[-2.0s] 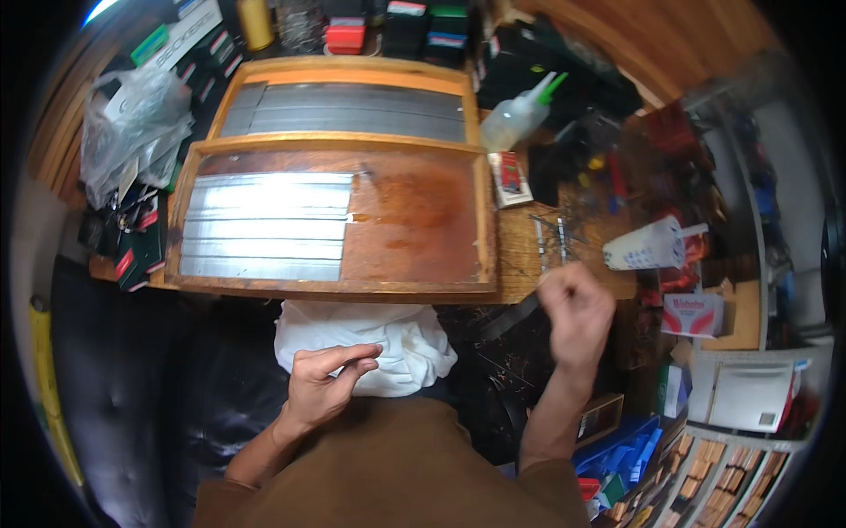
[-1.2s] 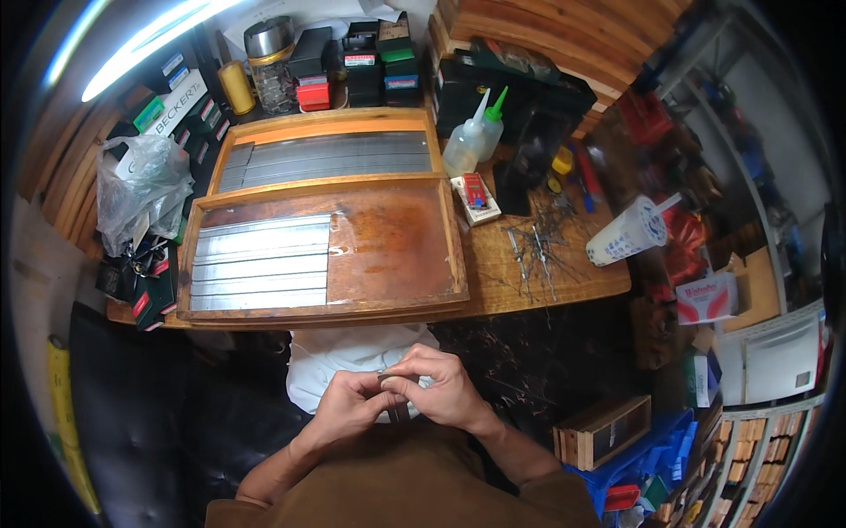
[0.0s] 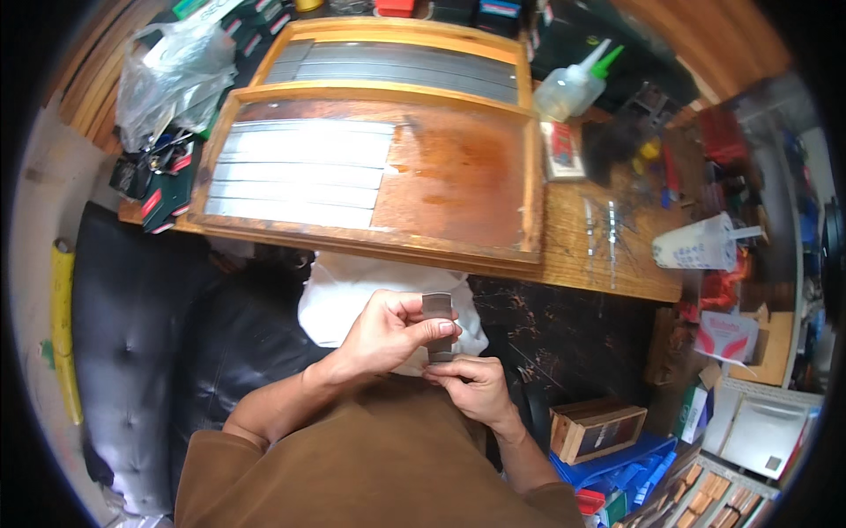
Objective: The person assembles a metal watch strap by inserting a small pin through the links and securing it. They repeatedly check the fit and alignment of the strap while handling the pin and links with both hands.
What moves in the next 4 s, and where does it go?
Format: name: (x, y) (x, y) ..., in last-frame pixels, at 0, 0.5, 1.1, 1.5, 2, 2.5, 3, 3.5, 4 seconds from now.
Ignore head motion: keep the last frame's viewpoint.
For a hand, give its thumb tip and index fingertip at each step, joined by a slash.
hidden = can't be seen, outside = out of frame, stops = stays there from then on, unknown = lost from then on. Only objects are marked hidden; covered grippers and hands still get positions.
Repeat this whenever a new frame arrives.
bundle of thin gray metal needles (strap-like strip): (438, 329) (526, 308) (421, 338) (421, 337) (427, 334) (428, 329) (418, 318) (414, 350) (412, 358)
left hand: (449, 328)/(455, 318) (460, 326)/(466, 312) (404, 280)/(429, 303) (421, 292)/(430, 304) (419, 291)/(434, 296) (435, 320)/(439, 322) (429, 302)/(432, 305) (428, 337)/(435, 341) (422, 343)/(430, 345)
right hand: (435, 375)/(429, 367) (495, 349)/(493, 344) (420, 390)/(412, 388) (421, 387)/(412, 381) (421, 385)/(415, 383) (417, 386)/(411, 378) (398, 379)/(396, 371) (430, 296)/(417, 316) (414, 316)/(411, 315)

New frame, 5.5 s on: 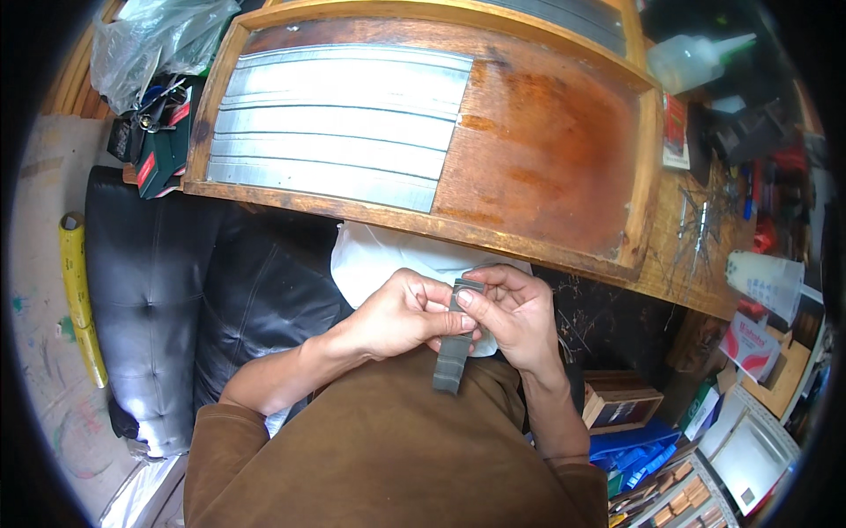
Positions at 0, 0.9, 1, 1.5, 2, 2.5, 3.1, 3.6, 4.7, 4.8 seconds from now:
bundle of thin gray metal needles (strap-like strip): (457, 335) (458, 335) (458, 335) (458, 336) (604, 332) (499, 360) (462, 331) (472, 307) (470, 300) (469, 300)
left hand: (474, 318)/(481, 321) (472, 310)/(479, 311) (471, 311)/(479, 313) (468, 322)/(475, 324) (454, 305)/(463, 294) (491, 332)/(502, 326) (477, 312)/(481, 313) (487, 289)/(490, 286) stops
right hand: (464, 295)/(464, 277) (475, 288)/(476, 273) (475, 290)/(475, 275) (464, 301)/(460, 294) (662, 289)/(658, 284) (514, 312)/(508, 312) (483, 333)/(497, 316) (452, 375)/(451, 363) (437, 362)/(437, 351) (438, 362)/(437, 351)

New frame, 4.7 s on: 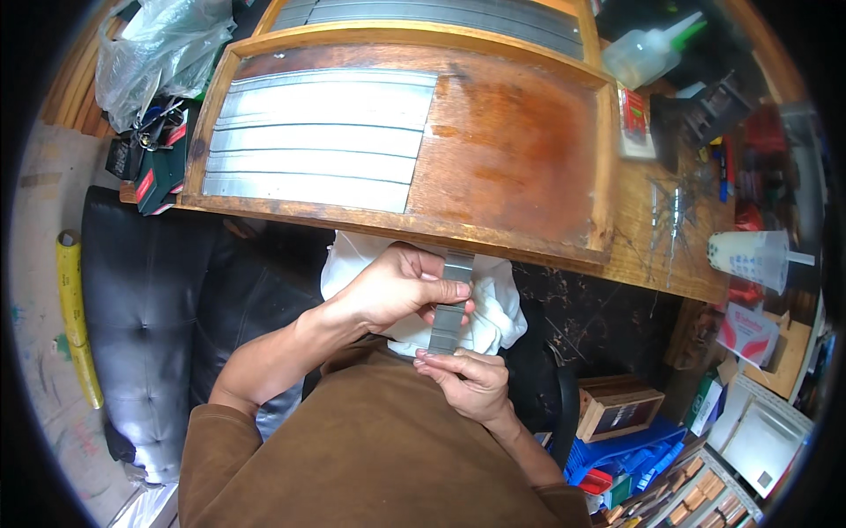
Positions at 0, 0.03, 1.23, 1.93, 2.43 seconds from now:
bundle of thin gray metal needles (strap-like strip): (452, 304) (451, 303) (437, 316) (435, 337) (433, 338)
left hand: (469, 286)/(467, 293) (470, 287)/(467, 293) (457, 286)/(464, 294) (449, 323)/(461, 322) (446, 326)/(460, 321)
right hand: (425, 368)/(424, 356) (426, 368)/(425, 356) (453, 268)/(442, 265) (445, 299)/(442, 305) (441, 302)/(435, 301)

